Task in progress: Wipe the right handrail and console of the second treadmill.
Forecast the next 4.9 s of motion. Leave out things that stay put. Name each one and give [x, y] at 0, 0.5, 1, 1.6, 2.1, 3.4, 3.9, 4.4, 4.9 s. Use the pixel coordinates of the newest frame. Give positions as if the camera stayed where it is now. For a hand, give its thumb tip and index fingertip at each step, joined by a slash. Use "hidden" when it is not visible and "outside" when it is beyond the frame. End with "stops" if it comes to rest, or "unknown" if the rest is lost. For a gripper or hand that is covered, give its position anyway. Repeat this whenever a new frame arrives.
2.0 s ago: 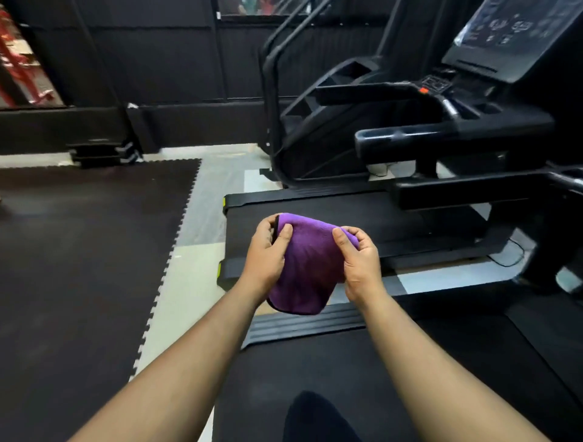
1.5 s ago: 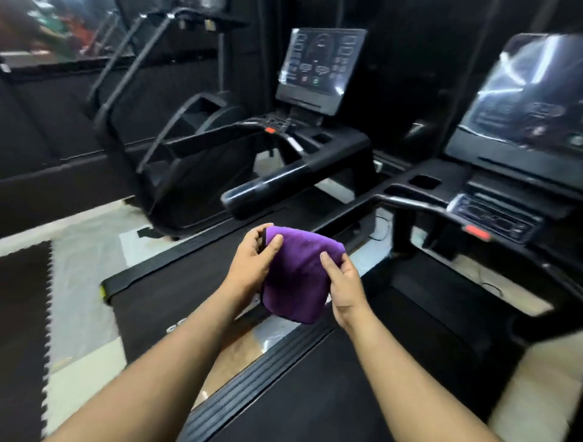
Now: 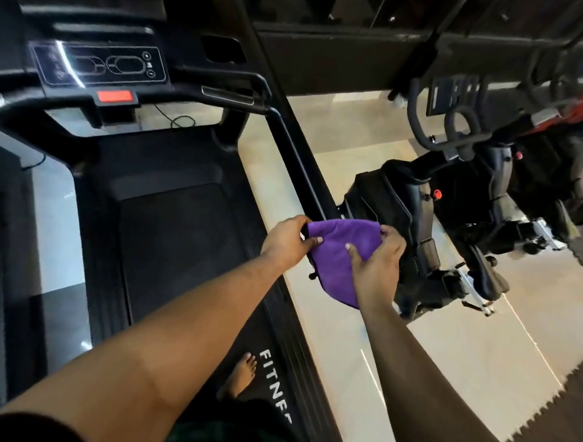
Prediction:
purple cleaning cloth: [343, 258] [342, 252] [338, 250] [334, 241] [329, 236] [305, 186] [306, 174] [290, 152] [295, 155]
left hand: [321, 239]/[313, 231] [310, 212]/[310, 190] [292, 201]/[309, 173] [281, 193]/[308, 166] [279, 194]/[302, 164] [259, 151]/[288, 129] [255, 141]/[284, 119] [248, 128]/[277, 106] [213, 118]/[267, 96]
right hand: [351, 244]/[382, 230] [325, 270]/[326, 232] [330, 276]/[321, 240] [315, 265]/[308, 223] [315, 254]/[305, 226] [299, 195]/[290, 164] [286, 193]/[284, 155] [282, 153]/[284, 123] [277, 175]/[273, 150]

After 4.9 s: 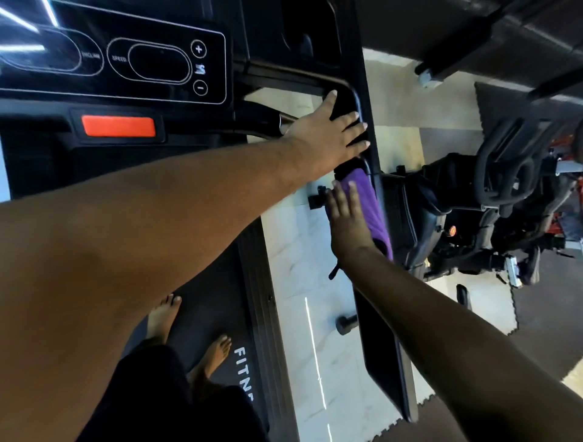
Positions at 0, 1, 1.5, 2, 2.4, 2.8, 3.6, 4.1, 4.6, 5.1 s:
purple cleaning cloth: [363, 217] [391, 279] [385, 249] [381, 192] [359, 162] [309, 136] [304, 147] [329, 143] [312, 138] [309, 137]
left hand: [271, 152]/[362, 138] [319, 197]/[371, 176] [303, 198]/[348, 154] [291, 178]/[329, 122] [269, 175]/[294, 101] [236, 168]/[255, 89] [245, 177]/[255, 87] [246, 177]/[254, 87] [268, 184]/[253, 87] [325, 106]/[292, 110]
right hand: [331, 234]/[332, 196] [367, 273]/[382, 235] [362, 237]/[382, 197] [372, 160]/[393, 133] [325, 136]/[329, 100] [254, 159]/[268, 99] [266, 154]/[270, 111] [286, 155]/[306, 111] [268, 172]/[276, 88] [292, 156]/[308, 60]

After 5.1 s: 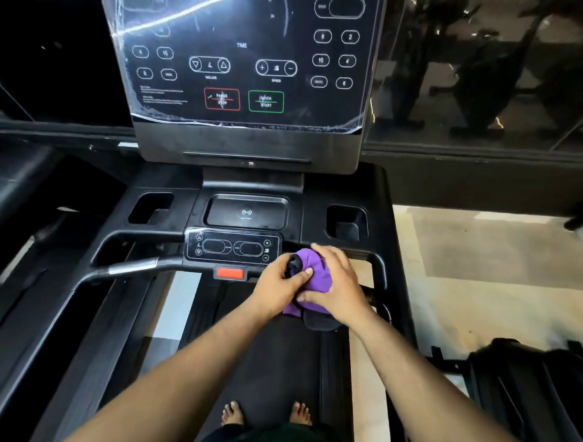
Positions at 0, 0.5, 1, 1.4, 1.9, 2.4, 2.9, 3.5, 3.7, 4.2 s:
purple cleaning cloth: [310, 284] [308, 239] [283, 213] [300, 211] [305, 211] [296, 219] [199, 309] [100, 403] [72, 412] [90, 342]
left hand: [312, 269]/[301, 270] [294, 220]/[279, 222] [265, 220]/[255, 204] [265, 224]/[259, 207] [265, 224]/[260, 206] [281, 217]/[268, 212] [181, 280]/[195, 271] [68, 382]/[77, 373] [14, 382]/[44, 377] [63, 331]/[56, 328]
right hand: [299, 294]/[314, 247] [310, 223]/[328, 206] [274, 236]/[258, 219] [280, 227]/[280, 206] [286, 223]/[288, 203] [295, 225]/[298, 212] [203, 285]/[237, 249] [107, 372]/[131, 359] [85, 393]/[113, 361] [107, 318]/[125, 298]

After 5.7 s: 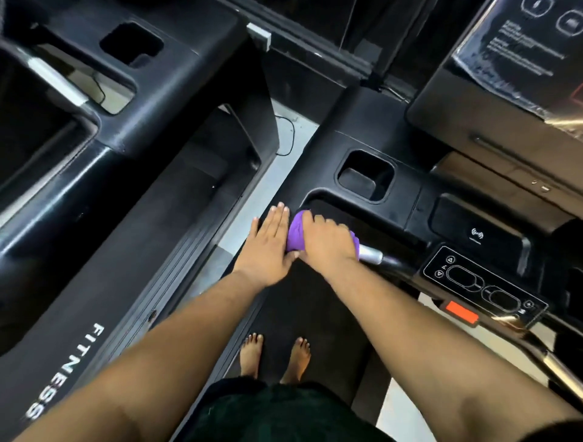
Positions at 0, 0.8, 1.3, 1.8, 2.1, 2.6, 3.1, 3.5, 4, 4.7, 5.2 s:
purple cleaning cloth: [319, 236] [323, 247] [332, 250] [361, 254] [370, 255] [353, 253] [300, 382] outside outside [176, 431] [199, 392]
left hand: [297, 253]/[284, 210] [288, 264]/[289, 210] [291, 267]/[291, 211] [293, 266]/[291, 210] [295, 266]/[290, 209] [307, 273]/[298, 221] [286, 391]/[289, 368] outside outside outside/[165, 410] [155, 425]/[152, 378]
right hand: [298, 256]/[312, 218] [306, 256]/[319, 228] [319, 261]/[336, 232] [349, 279]/[369, 248] [343, 279]/[370, 250] [342, 268]/[335, 229] [306, 405]/[312, 347] outside/[261, 418] outside/[173, 441] [181, 413]/[199, 384] [168, 401]/[206, 358]

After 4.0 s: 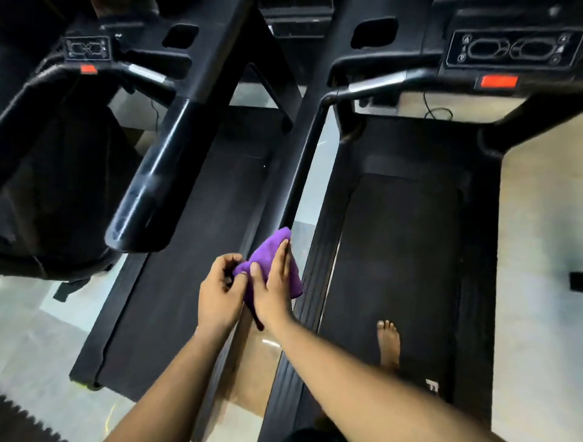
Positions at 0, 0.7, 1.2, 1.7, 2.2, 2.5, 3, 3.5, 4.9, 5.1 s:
purple cleaning cloth: [270, 271] [285, 250] [291, 204] [292, 216] [299, 184] [302, 168] [305, 166] [309, 147] [311, 129] [310, 132]
left hand: [241, 275]/[242, 260] [276, 244]/[271, 221] [267, 217]/[257, 201] [288, 218]/[276, 200] [289, 215]/[284, 193] [296, 218]/[279, 195] [314, 218]/[284, 187] [323, 202]/[296, 167] [322, 194]/[289, 162] [311, 198]/[270, 175]
right hand: [250, 261]/[283, 240] [284, 231]/[291, 220] [271, 206]/[289, 181] [288, 214]/[304, 198] [284, 183]/[300, 155] [296, 164]/[318, 148] [291, 167]/[306, 139] [298, 141]/[309, 117] [293, 133]/[292, 123] [298, 125]/[293, 118]

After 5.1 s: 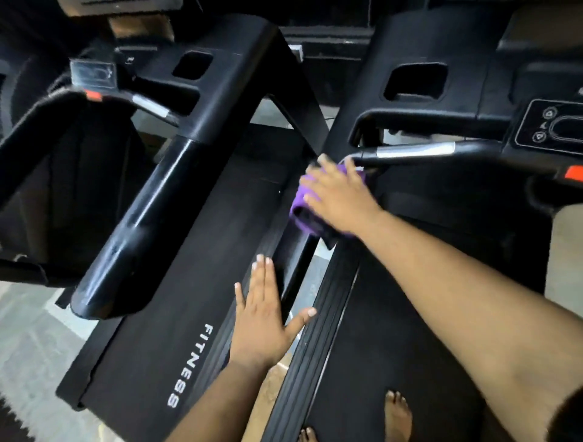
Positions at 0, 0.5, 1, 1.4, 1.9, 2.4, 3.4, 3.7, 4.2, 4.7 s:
purple cleaning cloth: [323, 200] [290, 286] [270, 408] [346, 390] [423, 276] [426, 151] [444, 81] [433, 72] [397, 66] [403, 76]
left hand: [312, 306]/[265, 259] [266, 331]/[240, 292] [257, 377]/[254, 393] [318, 337]/[328, 347] [401, 257]/[396, 244] [404, 122]/[396, 133] [387, 97]/[367, 85] [384, 97]/[365, 74] [372, 91]/[350, 69] [368, 83]/[349, 73]
right hand: [308, 194]/[304, 180] [266, 297]/[267, 277] [262, 390]/[267, 346] [355, 337]/[358, 301] [445, 232]/[462, 227] [438, 120]/[477, 91] [409, 91]/[416, 64] [410, 65]/[417, 38] [366, 72]/[369, 56] [370, 89]/[372, 68]

